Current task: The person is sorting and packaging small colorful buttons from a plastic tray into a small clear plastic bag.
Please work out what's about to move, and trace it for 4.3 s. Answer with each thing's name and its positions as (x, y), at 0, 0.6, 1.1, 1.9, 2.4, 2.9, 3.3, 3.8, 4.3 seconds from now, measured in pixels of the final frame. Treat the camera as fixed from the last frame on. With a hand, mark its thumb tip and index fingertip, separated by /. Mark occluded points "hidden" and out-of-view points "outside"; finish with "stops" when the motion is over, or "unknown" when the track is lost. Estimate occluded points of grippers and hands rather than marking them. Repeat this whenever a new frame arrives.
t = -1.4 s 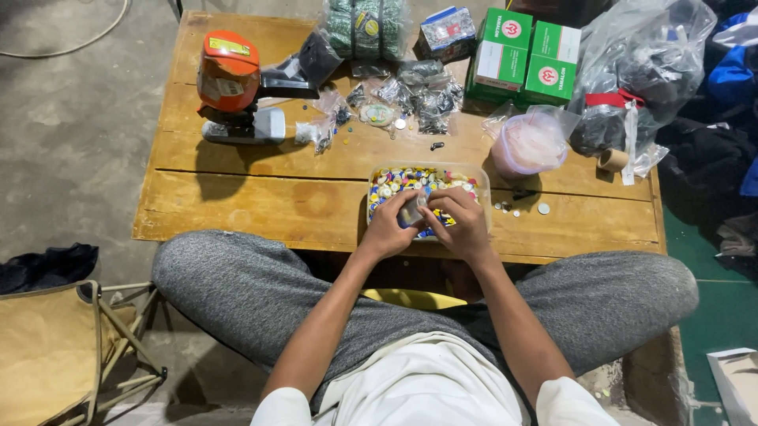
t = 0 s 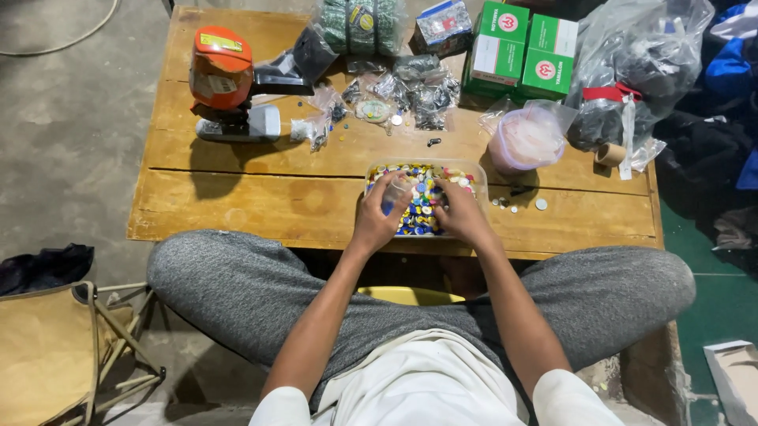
small clear plastic bag: (397, 193) (397, 191) (406, 195) (416, 204) (403, 191) (405, 193) stops
left hand: (414, 194)/(405, 172) (413, 192)/(401, 168) (422, 197)/(416, 181) (425, 213)/(418, 194) (417, 198)/(407, 175) (418, 199)/(409, 184) stops
right hand: (438, 208)/(435, 181) (434, 195)/(426, 178) (435, 192)/(431, 183) (436, 189)/(432, 186) (433, 204)/(434, 188) (432, 198)/(432, 185) (440, 197)/(434, 181) (445, 194)/(436, 175) (441, 199)/(433, 174)

